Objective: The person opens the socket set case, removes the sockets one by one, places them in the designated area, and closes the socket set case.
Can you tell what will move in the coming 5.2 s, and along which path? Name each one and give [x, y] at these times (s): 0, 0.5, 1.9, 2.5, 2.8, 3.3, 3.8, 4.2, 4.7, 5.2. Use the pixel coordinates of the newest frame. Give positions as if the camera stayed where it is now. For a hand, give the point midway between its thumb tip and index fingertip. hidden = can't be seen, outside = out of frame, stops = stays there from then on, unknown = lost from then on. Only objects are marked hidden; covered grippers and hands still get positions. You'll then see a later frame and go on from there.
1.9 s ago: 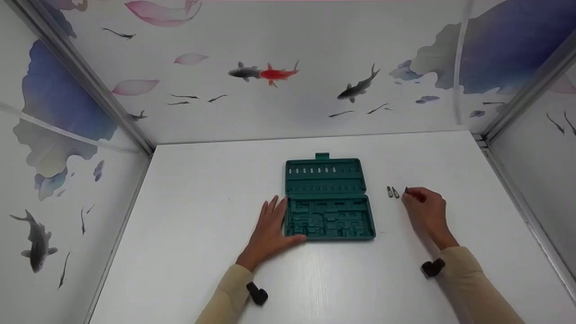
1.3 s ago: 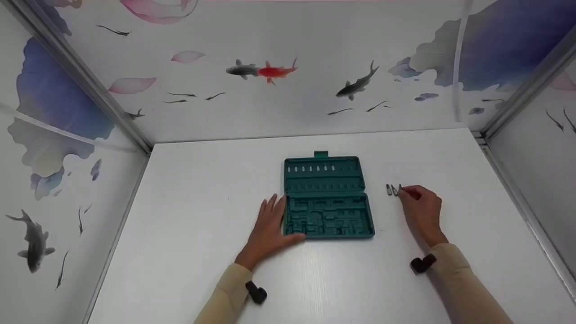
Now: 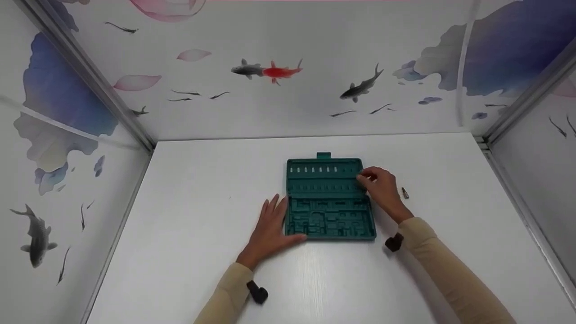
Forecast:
small metal bit socket: [336, 168] [336, 168] [336, 168] [353, 161] [368, 165] [393, 175] [412, 186] [417, 192] [411, 191] [408, 193]
right hand: [362, 176] [341, 173] [339, 169] [356, 162] [371, 166] [394, 176] [414, 186] [419, 194] [414, 192] [412, 192]

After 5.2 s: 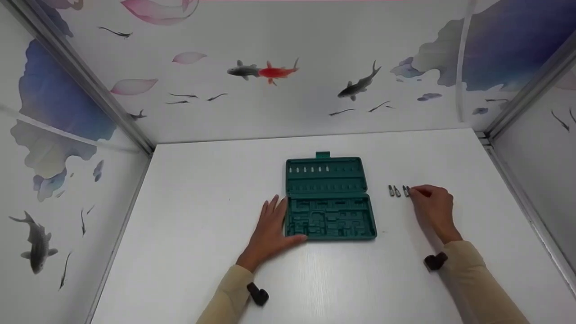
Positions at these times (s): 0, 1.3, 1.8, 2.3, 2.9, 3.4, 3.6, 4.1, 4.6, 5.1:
small metal bit socket: [328, 168] [328, 168] [328, 168] [328, 168] [327, 169] [327, 168] [327, 167] [336, 153] [358, 157] [388, 163]
right hand: [413, 190] [368, 175] [344, 175] [331, 171] [330, 169] [332, 168] [332, 167] [338, 156] [361, 159] [389, 167]

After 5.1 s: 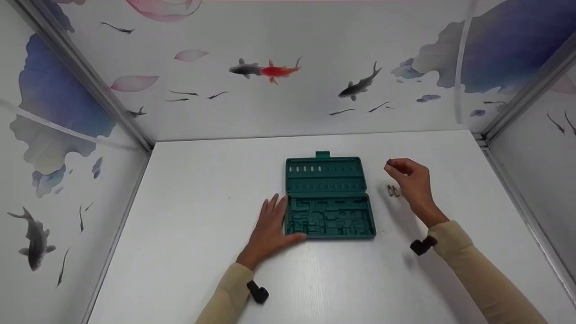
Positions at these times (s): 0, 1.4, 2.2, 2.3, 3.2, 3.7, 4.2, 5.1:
small metal bit socket: [388, 163] [412, 188] stops
right hand: [389, 166] [414, 191] [412, 192] [412, 192] [386, 179] [354, 176] [336, 173] [322, 170]

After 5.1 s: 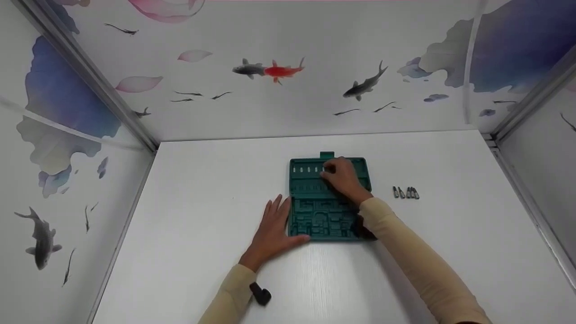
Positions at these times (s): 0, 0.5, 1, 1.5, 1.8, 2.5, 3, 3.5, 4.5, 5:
small metal bit socket: [323, 169] [323, 169] [324, 168] [324, 166] [333, 156] [367, 164] [401, 171] [423, 187] [422, 192] [420, 192]
right hand: [326, 170] [327, 169] [328, 170] [329, 166] [336, 159] [370, 166] [403, 173] [424, 189] [424, 194] [422, 193]

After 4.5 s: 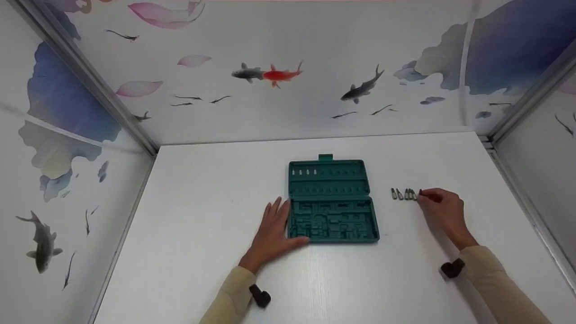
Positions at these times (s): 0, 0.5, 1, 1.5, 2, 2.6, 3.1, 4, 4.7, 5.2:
right hand: [422, 196] [420, 194] [421, 192] [395, 184] [361, 183] [340, 180] [324, 175] [319, 173] stops

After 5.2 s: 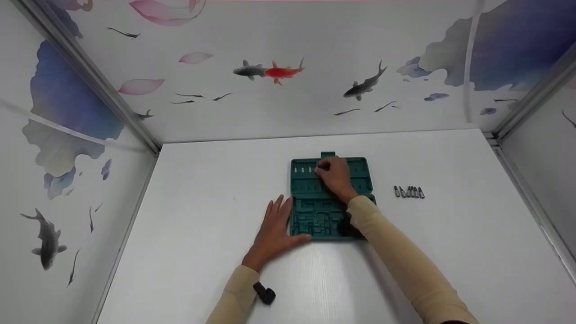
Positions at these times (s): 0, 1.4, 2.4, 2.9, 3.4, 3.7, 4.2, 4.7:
small metal bit socket: [317, 167] [370, 170] [409, 191] [426, 194] stops
right hand: [321, 168] [372, 171] [411, 193] [428, 195] [429, 193] [428, 193] [426, 192] [423, 183]

